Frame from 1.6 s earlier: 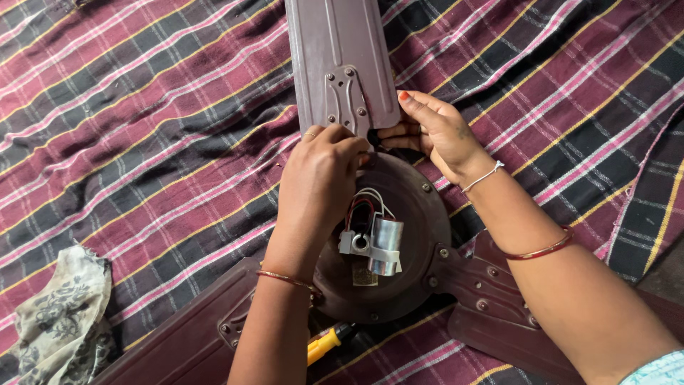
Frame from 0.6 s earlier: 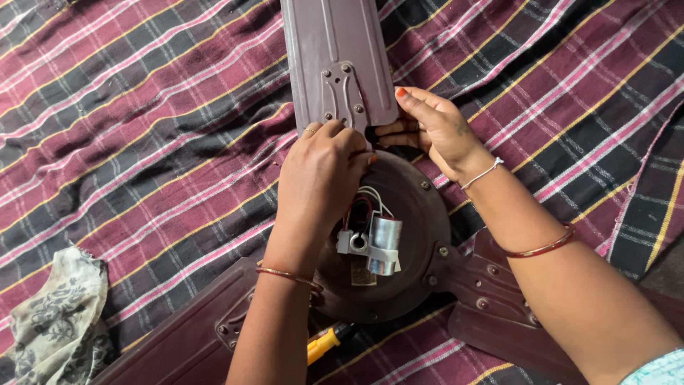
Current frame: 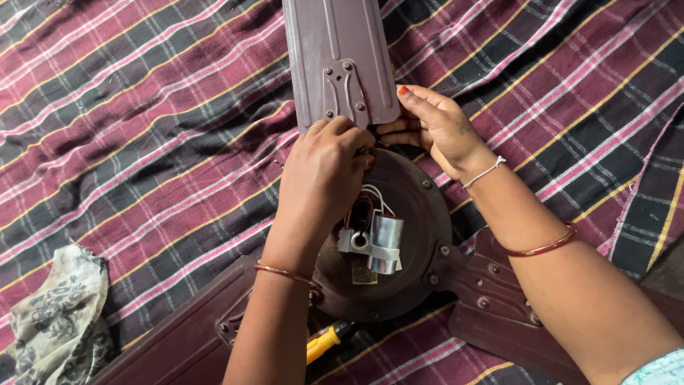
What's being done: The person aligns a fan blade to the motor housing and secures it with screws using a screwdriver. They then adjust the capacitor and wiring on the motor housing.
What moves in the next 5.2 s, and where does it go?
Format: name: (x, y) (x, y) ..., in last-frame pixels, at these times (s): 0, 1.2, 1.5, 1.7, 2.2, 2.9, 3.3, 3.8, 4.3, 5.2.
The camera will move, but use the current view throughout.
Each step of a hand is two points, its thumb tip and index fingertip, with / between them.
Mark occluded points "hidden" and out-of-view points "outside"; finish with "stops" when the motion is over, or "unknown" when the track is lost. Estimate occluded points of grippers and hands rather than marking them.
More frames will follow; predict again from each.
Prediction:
left hand: (375, 159)/(368, 146) (369, 160)/(363, 144) (360, 158)/(370, 146) (367, 160)/(368, 141) (372, 155)/(361, 146) (370, 153)/(358, 148) (367, 154)/(362, 142) (378, 153)/(357, 149) (371, 154)/(363, 145) (372, 158)/(372, 143)

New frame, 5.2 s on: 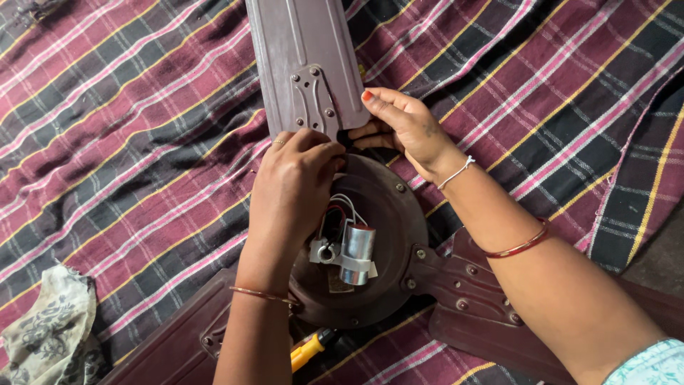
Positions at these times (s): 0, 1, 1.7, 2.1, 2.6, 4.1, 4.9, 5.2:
left hand: (341, 165)/(341, 150) (339, 163)/(334, 152) (353, 145)/(326, 154) (341, 162)/(337, 152) (344, 161)/(326, 151) (342, 165)/(327, 153) (341, 160)/(327, 155) (342, 166)/(336, 152)

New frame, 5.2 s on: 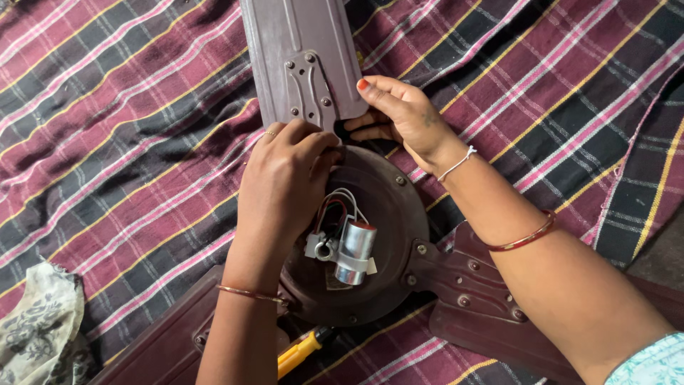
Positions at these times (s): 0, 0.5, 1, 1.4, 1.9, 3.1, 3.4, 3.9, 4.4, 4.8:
maroon fan blade: (300, 53) (300, 56) (301, 57) (301, 56) (301, 55) (305, 53) (305, 53) (306, 48) (300, 11) outside
left hand: (341, 158)/(334, 143) (341, 154)/(334, 145) (335, 153)/(326, 143) (339, 153)/(331, 141) (339, 154)/(331, 142) (335, 157)/(321, 150) (333, 158)/(328, 153) (327, 170)/(333, 152) (325, 174)/(336, 149) (330, 178)/(338, 152)
right hand: (364, 84)/(346, 95) (363, 84)/(345, 95) (365, 82)/(349, 91) (365, 83)/(349, 91) (359, 92)/(343, 87) (361, 98)/(344, 87) (361, 98)/(344, 87) (361, 95)/(346, 84) (364, 101)/(348, 95) (365, 103)/(348, 97)

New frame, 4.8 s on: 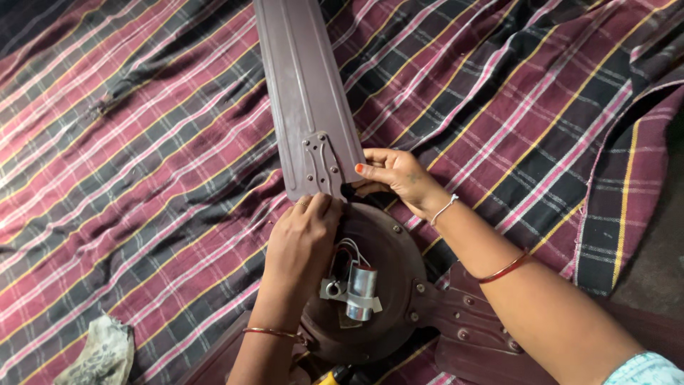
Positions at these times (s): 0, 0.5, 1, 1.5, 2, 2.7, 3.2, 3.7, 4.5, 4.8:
maroon fan blade: (303, 91) (300, 91) (290, 95) (289, 95) (286, 94) (281, 98) (285, 98) (284, 101) stops
left hand: (332, 227)/(337, 206) (333, 217)/(331, 188) (302, 212)/(302, 197) (302, 211)/(301, 198) (302, 211)/(301, 197) (299, 209)/(299, 196) stops
right hand: (359, 167)/(346, 163) (362, 162)/(361, 144) (346, 213)/(334, 203) (343, 208)/(345, 202) (355, 200)/(340, 198) (338, 213)/(342, 198) (354, 201)/(341, 199) (349, 208)/(338, 204) (340, 211)/(336, 201) (350, 206)/(335, 201)

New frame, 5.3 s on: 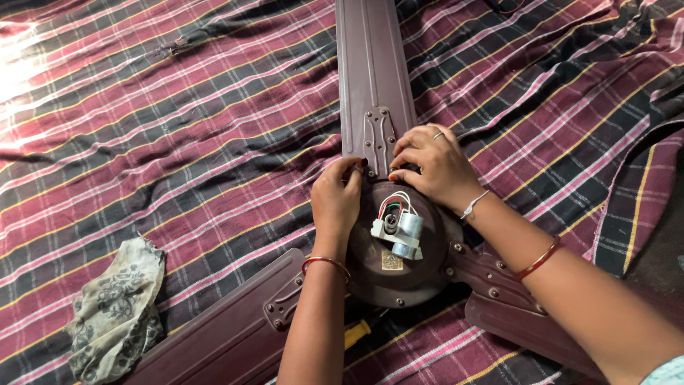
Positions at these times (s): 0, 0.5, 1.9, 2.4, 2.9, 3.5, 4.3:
yellow-handled screwdriver: (358, 332) (358, 332) (358, 332) (358, 332) (358, 332) (358, 332) (350, 348)
left hand: (358, 168)/(357, 158) (358, 167)/(357, 158) (359, 167)/(357, 160) (364, 165)/(364, 158) (400, 176)/(387, 170) (368, 201)/(356, 202) (331, 364)/(324, 346)
right hand: (393, 176)/(399, 167) (400, 172)/(396, 169) (405, 133)/(395, 134) (406, 132)/(396, 131) (406, 137)/(399, 135) stops

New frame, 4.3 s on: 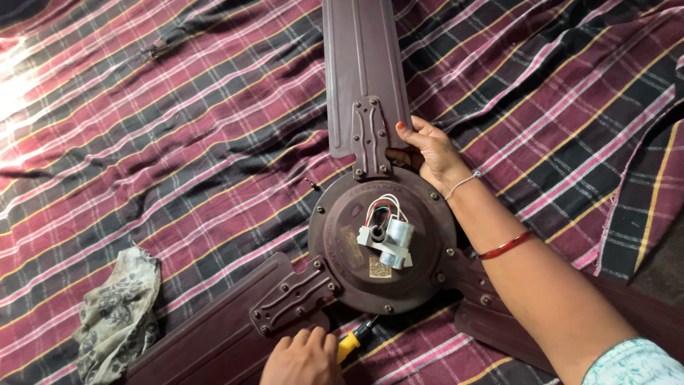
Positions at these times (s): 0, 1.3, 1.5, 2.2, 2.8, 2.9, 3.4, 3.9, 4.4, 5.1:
yellow-handled screwdriver: (349, 342) (370, 171) (376, 168) (378, 154) hidden hidden hidden hidden hidden hidden
left hand: (333, 356)/(327, 338) (364, 194)/(348, 183) (371, 192)/(357, 183) (363, 151)/(330, 170) (364, 157)/(335, 146) (363, 153)/(339, 139) (354, 163)/(347, 170) (350, 156)/(338, 162) (360, 162)/(356, 169) (356, 173)/(346, 172)

